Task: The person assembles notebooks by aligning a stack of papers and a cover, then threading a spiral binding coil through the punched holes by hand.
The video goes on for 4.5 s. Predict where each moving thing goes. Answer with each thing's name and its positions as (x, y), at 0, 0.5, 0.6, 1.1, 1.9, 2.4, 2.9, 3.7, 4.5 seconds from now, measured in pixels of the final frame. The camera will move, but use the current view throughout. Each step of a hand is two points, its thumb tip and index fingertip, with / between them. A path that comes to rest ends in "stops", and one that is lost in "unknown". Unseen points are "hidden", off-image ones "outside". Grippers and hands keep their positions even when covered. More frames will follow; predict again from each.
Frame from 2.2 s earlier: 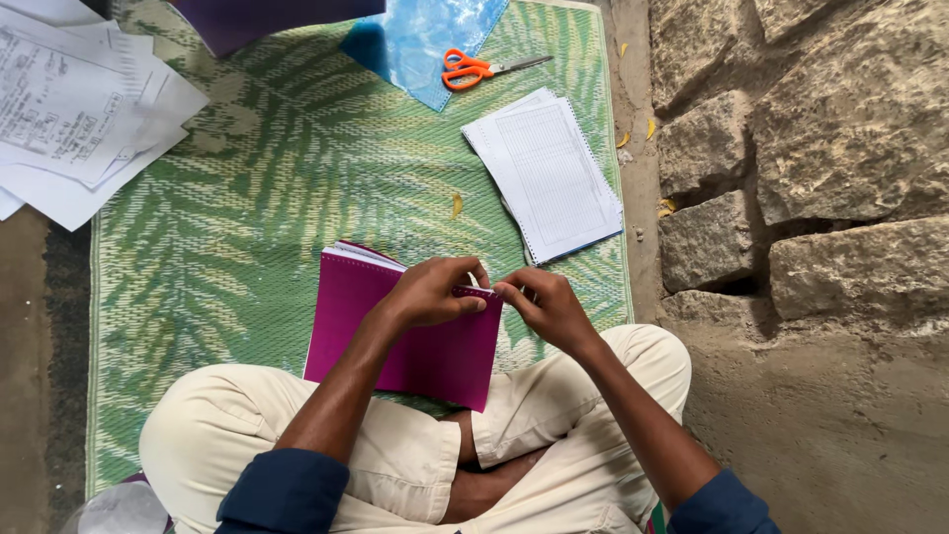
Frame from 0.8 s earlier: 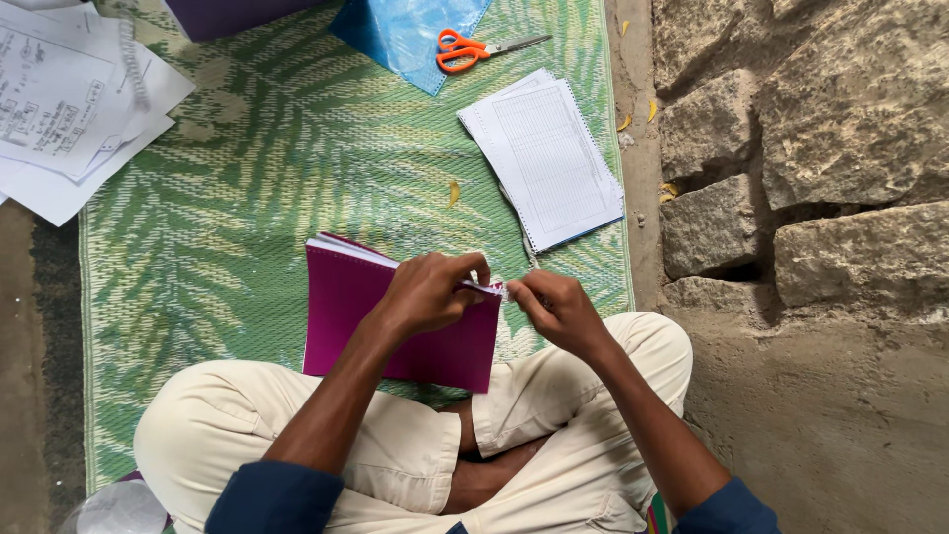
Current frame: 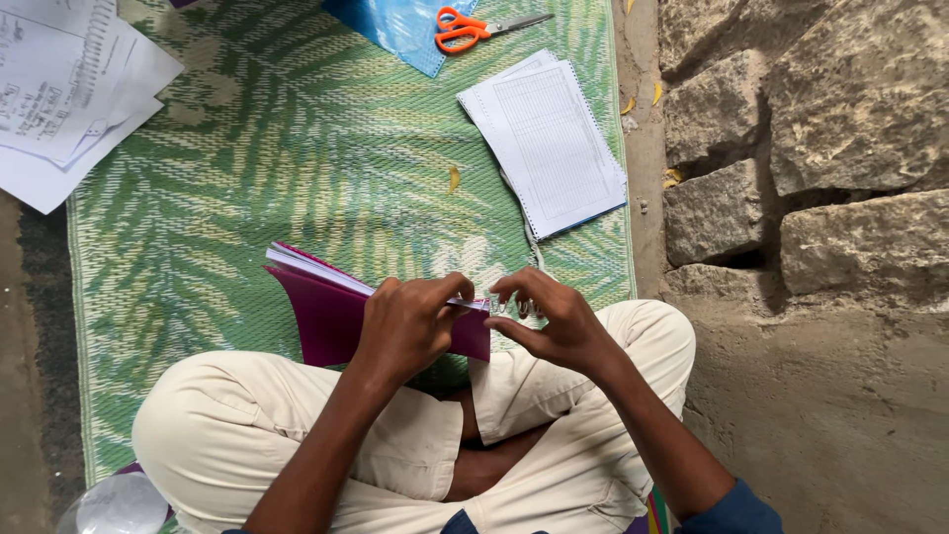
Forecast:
white spiral binding coil: (515, 307) (507, 308) (518, 309) (522, 313) (525, 314) (527, 312) (529, 311) (539, 322) (537, 325)
left hand: (459, 305)/(462, 296) (461, 303)/(462, 300) (461, 304)/(463, 300) (461, 305)/(466, 302) (462, 306)/(471, 299) (473, 315)/(480, 297) (476, 312)/(483, 299) (474, 320)/(484, 304) (480, 324)/(491, 303)
right hand: (491, 320)/(496, 293) (500, 307)/(503, 303) (496, 321)/(503, 296) (499, 319)/(505, 306) (501, 319)/(508, 306) (503, 317)/(512, 304) (503, 314)/(504, 299) (507, 319)/(513, 307) (506, 319)/(514, 310)

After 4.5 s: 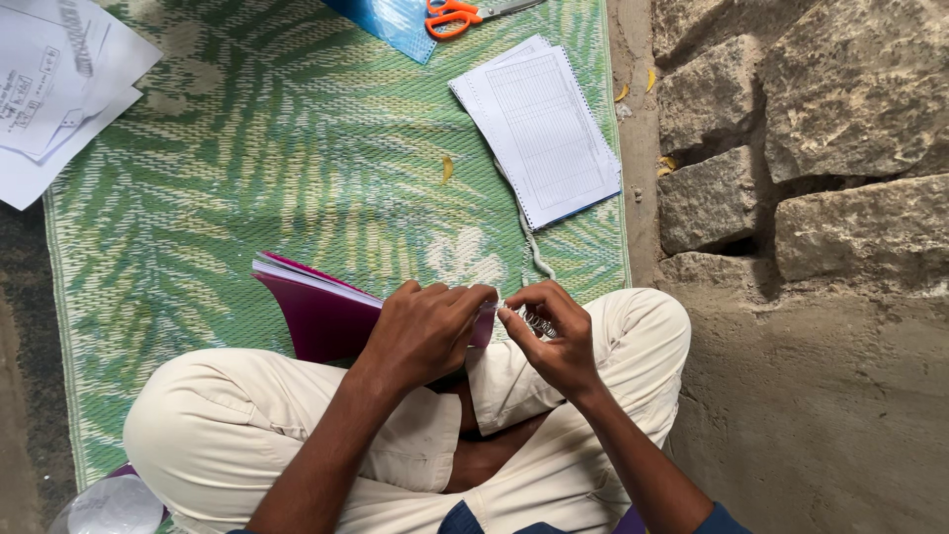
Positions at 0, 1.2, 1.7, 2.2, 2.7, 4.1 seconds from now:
magenta-covered stack of punched paper: (368, 311) (371, 307) (380, 296) (377, 293) (378, 297) (371, 293)
white spiral binding coil: (534, 320) (507, 300) (514, 255) (508, 250) (504, 251) (478, 258)
left hand: (476, 320)/(487, 298) (472, 307)/(478, 282) (468, 267)/(468, 254) (463, 262)/(467, 248) (464, 265)/(467, 250) (450, 247)/(442, 235)
right hand: (503, 315)/(511, 305) (503, 298)/(494, 285) (485, 262)/(489, 244) (484, 256)/(477, 239) (480, 267)/(481, 247) (448, 281)/(448, 262)

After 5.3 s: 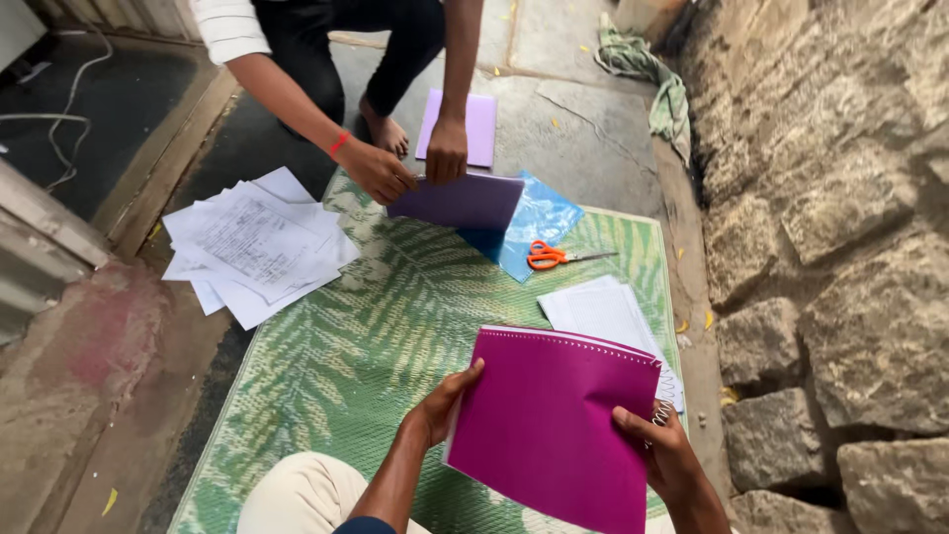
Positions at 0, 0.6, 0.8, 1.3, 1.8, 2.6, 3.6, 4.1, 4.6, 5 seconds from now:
magenta-covered stack of punched paper: (552, 423) (544, 349) (535, 342) (521, 389) (492, 432) (474, 437) (477, 437) (476, 444) (476, 432) (477, 443)
white spiral binding coil: (661, 408) (633, 399) (626, 379) (622, 424) (588, 439) (570, 410) (590, 402) (572, 410) (582, 398) (571, 404)
left hand: (484, 359)/(505, 376) (477, 359)/(482, 349) (476, 342)/(477, 334) (465, 375)/(436, 350) (551, 412)/(552, 373) (534, 410)/(527, 402) (530, 410)/(531, 403) (534, 415)/(539, 406) (534, 405)/(537, 397) (534, 413)/(538, 406)
right hand: (621, 410)/(611, 400) (599, 386)/(597, 378) (587, 368)/(589, 353) (585, 418)/(581, 410) (553, 460)/(549, 446) (566, 406)/(561, 403) (633, 359)/(582, 386) (555, 418)/(553, 402) (852, 432)/(730, 336) (582, 398)/(574, 379)

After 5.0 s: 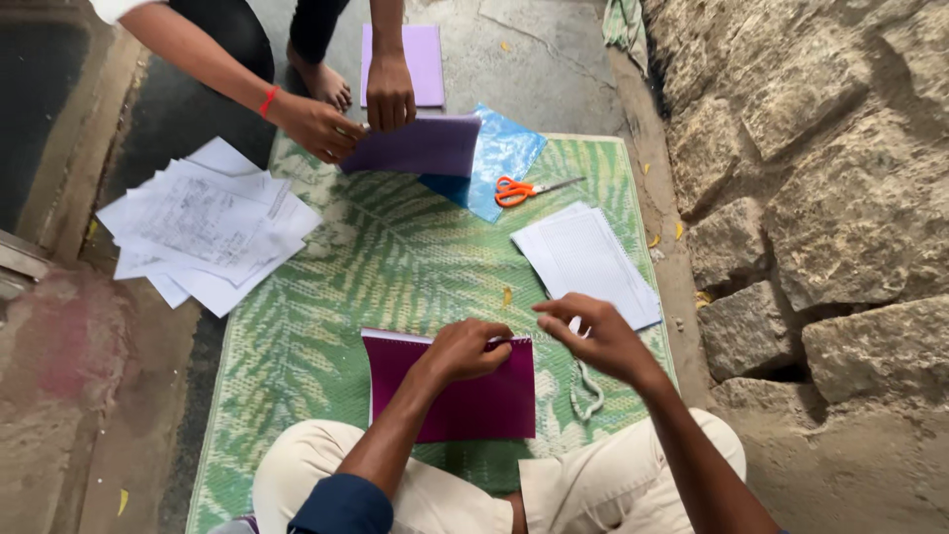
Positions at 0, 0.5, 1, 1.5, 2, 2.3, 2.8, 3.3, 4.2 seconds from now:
white spiral binding coil: (540, 335) (534, 333) (546, 344) (535, 347) (544, 351) (544, 351) (541, 355) (546, 363) (549, 364)
left hand: (503, 349)/(507, 342) (503, 344)/(505, 333) (504, 353)/(510, 344) (498, 356)/(509, 343) (506, 358)/(511, 351) (507, 358)/(508, 352) (507, 362)/(515, 352) (519, 363)/(510, 355) (515, 364)/(513, 359)
right hand: (544, 327)/(535, 310) (520, 341)/(522, 329) (519, 344)/(521, 341) (517, 360)/(518, 338) (522, 353)/(520, 338) (522, 359)/(525, 348) (527, 358)/(532, 349) (526, 364)/(534, 357) (530, 368)/(532, 358)

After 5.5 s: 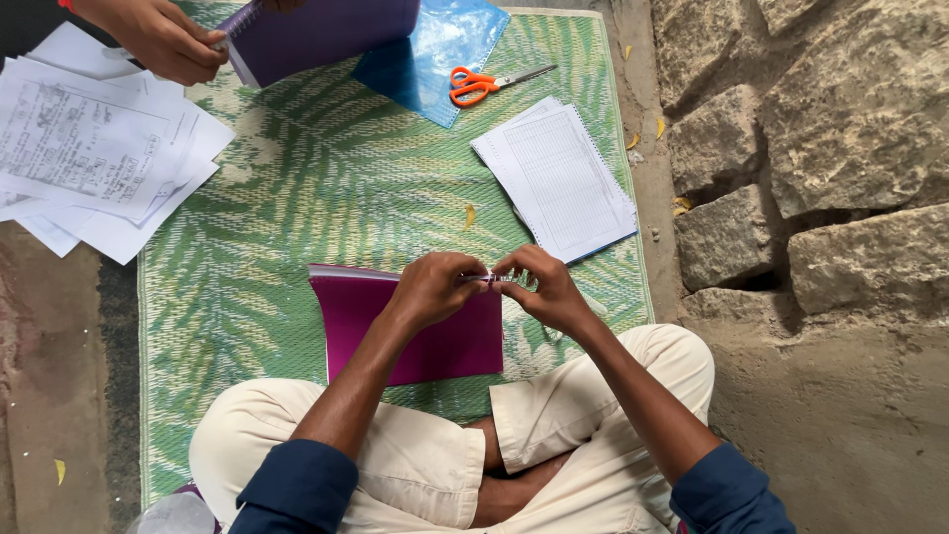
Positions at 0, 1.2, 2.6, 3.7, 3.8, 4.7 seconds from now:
magenta-covered stack of punched paper: (411, 326) (414, 326) (409, 325) (423, 324) (425, 331) (455, 268)
white spiral binding coil: (516, 279) (509, 277) (511, 277) (497, 275) (498, 280) (579, 257)
left hand: (482, 287)/(482, 279) (480, 291)/(471, 289) (482, 295)/(472, 289) (483, 296)/(475, 279) (480, 305)/(478, 288) (370, 226)/(385, 244)
right hand: (495, 286)/(496, 274) (490, 288)/(492, 271) (493, 279)/(491, 267) (496, 266)/(496, 276) (496, 268)/(500, 289) (534, 265)/(530, 260)

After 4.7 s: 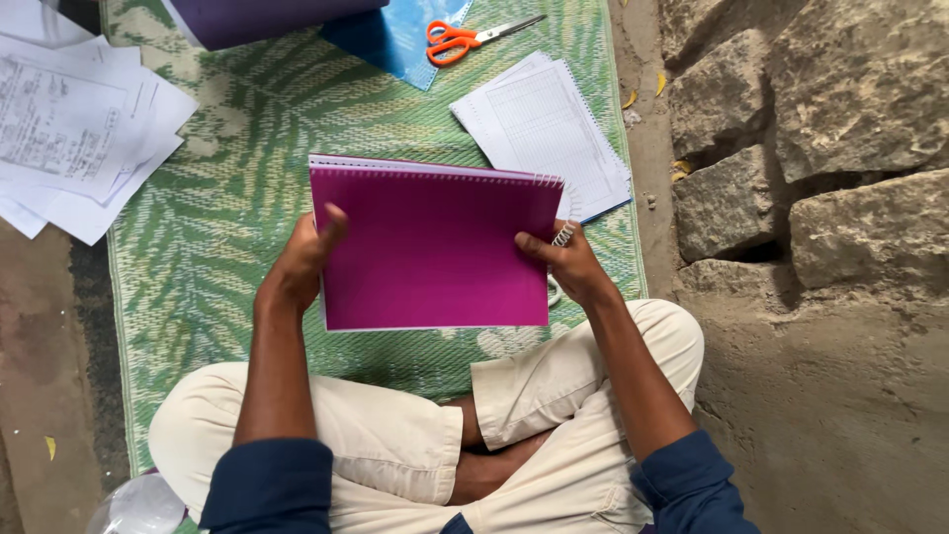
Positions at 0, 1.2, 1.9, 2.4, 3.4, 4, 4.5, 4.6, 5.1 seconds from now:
magenta-covered stack of punched paper: (434, 245) (410, 291) (402, 298) stops
white spiral binding coil: (565, 231) (522, 279) (507, 226) (496, 239) (492, 243) stops
left hand: (340, 202)/(361, 221) (445, 259)/(426, 191) (455, 261)/(432, 264) (457, 263)/(435, 264) (458, 267)/(432, 268) stops
right hand: (518, 241)/(514, 235) (475, 301)/(473, 285) (517, 196)/(554, 140) (474, 248)/(471, 240) (469, 255)/(472, 238) (471, 255)/(468, 235) (466, 257)/(462, 231) (471, 248)/(464, 243) (466, 249)/(461, 243)

